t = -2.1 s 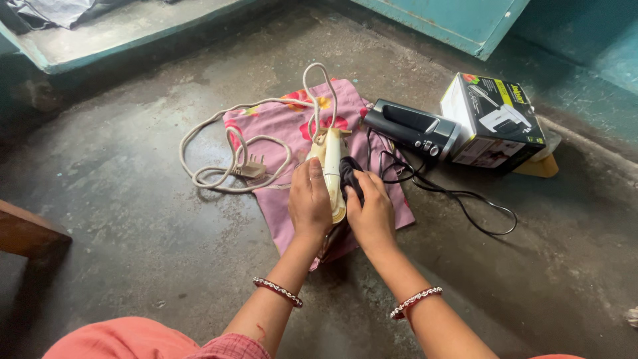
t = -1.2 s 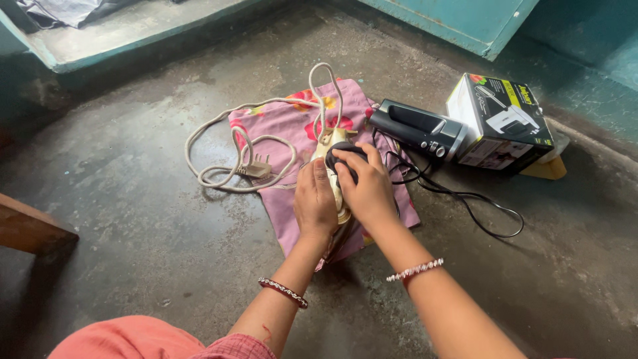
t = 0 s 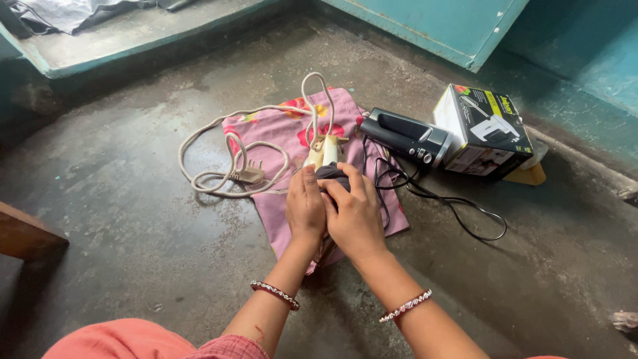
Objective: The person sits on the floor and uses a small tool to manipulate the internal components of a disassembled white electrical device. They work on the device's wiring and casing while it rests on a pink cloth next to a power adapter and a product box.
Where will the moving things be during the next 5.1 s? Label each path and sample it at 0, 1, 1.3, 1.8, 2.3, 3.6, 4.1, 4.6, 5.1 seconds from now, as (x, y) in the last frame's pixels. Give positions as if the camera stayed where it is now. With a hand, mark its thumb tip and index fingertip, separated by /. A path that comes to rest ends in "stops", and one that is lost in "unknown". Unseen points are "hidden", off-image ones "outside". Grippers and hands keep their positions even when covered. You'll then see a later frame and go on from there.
dark grey wiping rag: (332, 177) (334, 173) (333, 165) (332, 154) (334, 163) (334, 183) (334, 173) (333, 154) (333, 147)
right hand: (323, 197)/(322, 183) (322, 191)/(323, 176) (325, 176)/(325, 165) (327, 163)/(328, 154) (327, 177)/(328, 164) (324, 204)/(324, 187) (324, 188)/(324, 176) (329, 163)/(328, 154) (327, 155)/(328, 145)

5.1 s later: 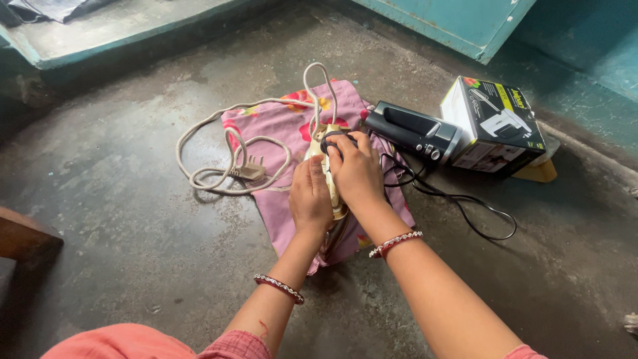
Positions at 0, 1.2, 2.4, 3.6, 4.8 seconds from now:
dark grey wiping rag: (336, 142) (338, 184) (349, 164) (341, 160) (337, 179)
left hand: (315, 160)/(321, 158) (321, 163)/(321, 158) (338, 168)/(336, 149) (336, 177)/(322, 148) (313, 167)/(321, 157)
right hand: (330, 150)/(331, 139) (343, 215)/(342, 173) (352, 178)/(343, 156) (336, 178)/(331, 157) (337, 210)/(329, 179)

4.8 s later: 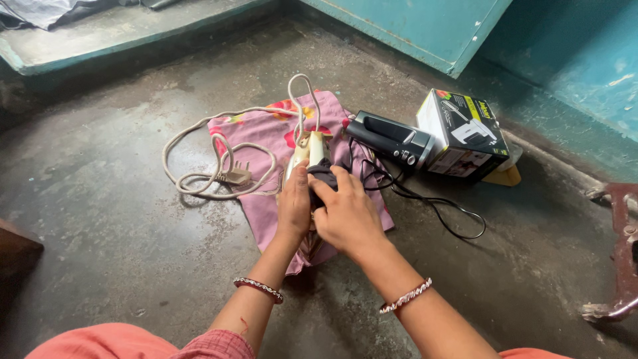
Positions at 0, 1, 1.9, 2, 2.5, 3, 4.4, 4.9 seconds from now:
dark grey wiping rag: (321, 179) (319, 171) (314, 150) (314, 148) (317, 165) (320, 177) (313, 161) (318, 175)
left hand: (298, 169)/(306, 161) (299, 171)/(307, 164) (300, 167)/(299, 153) (301, 167)/(300, 152) (295, 168)/(303, 158) (285, 168)/(306, 163) (295, 174)/(305, 165) (294, 176)/(307, 171)
right hand: (322, 210)/(313, 180) (309, 188)/(309, 174) (307, 155)/(313, 137) (307, 156)/(314, 140) (303, 181)/(307, 163) (303, 207)/(304, 183) (302, 177)/(303, 164) (306, 198)/(309, 176)

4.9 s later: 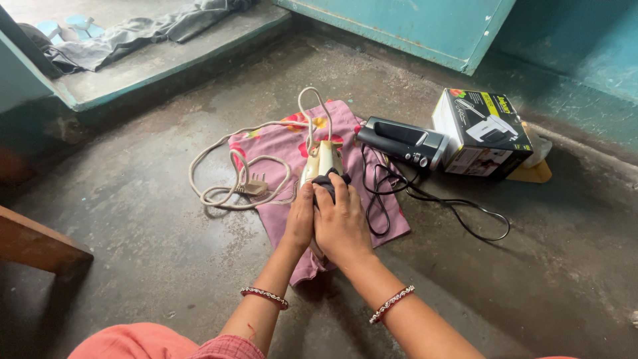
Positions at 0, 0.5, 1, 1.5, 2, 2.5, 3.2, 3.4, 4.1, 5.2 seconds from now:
dark grey wiping rag: (327, 184) (326, 181) (323, 169) (322, 166) (328, 178) (328, 187) (326, 177) (326, 174) (322, 166) (326, 189)
right hand: (315, 208)/(317, 186) (313, 202)/(316, 186) (313, 186)/(316, 174) (313, 181)/(317, 168) (314, 200)/(315, 182) (314, 212)/(314, 192) (311, 199)/(315, 184) (310, 195)/(314, 183) (311, 182)/(315, 154) (316, 228)/(308, 188)

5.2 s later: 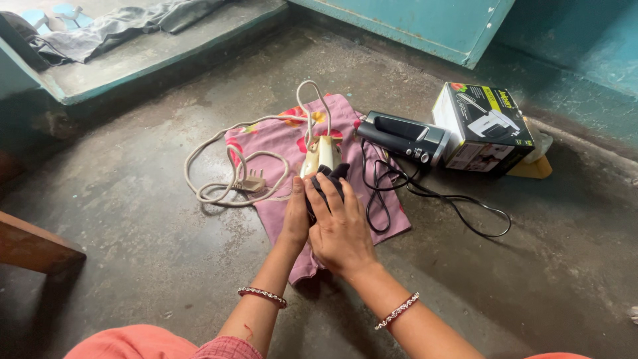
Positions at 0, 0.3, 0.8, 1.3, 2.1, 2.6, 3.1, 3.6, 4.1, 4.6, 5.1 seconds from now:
dark grey wiping rag: (326, 183) (324, 195) (325, 191) (321, 183) (321, 169) (323, 176) (325, 191) (325, 187) (326, 172) (320, 163) (323, 175)
right hand: (316, 223)/(308, 182) (321, 220)/(328, 175) (318, 211)/(319, 184) (313, 195)/(323, 169) (311, 179)/(323, 154) (310, 194)/(320, 165) (312, 213)/(320, 180) (314, 208)/(320, 177) (312, 187)/(322, 162) (313, 169)/(321, 147) (309, 193)/(319, 165)

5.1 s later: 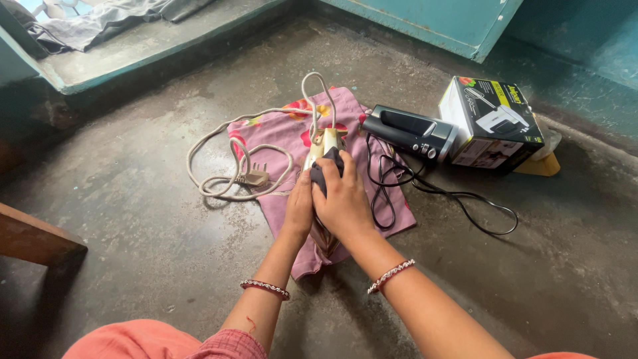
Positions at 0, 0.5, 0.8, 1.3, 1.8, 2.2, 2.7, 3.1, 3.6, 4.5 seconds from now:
dark grey wiping rag: (325, 169) (328, 183) (328, 184) (328, 175) (327, 158) (326, 157) (328, 167) (328, 179) (330, 189) (323, 164)
right hand: (312, 186)/(321, 158) (314, 205)/(326, 172) (314, 206)/(328, 175) (316, 187)/(327, 160) (319, 164)/(326, 145) (318, 160)/(328, 142) (316, 182)/(327, 157) (314, 198)/(324, 168) (316, 213)/(327, 181) (316, 178)/(321, 155)

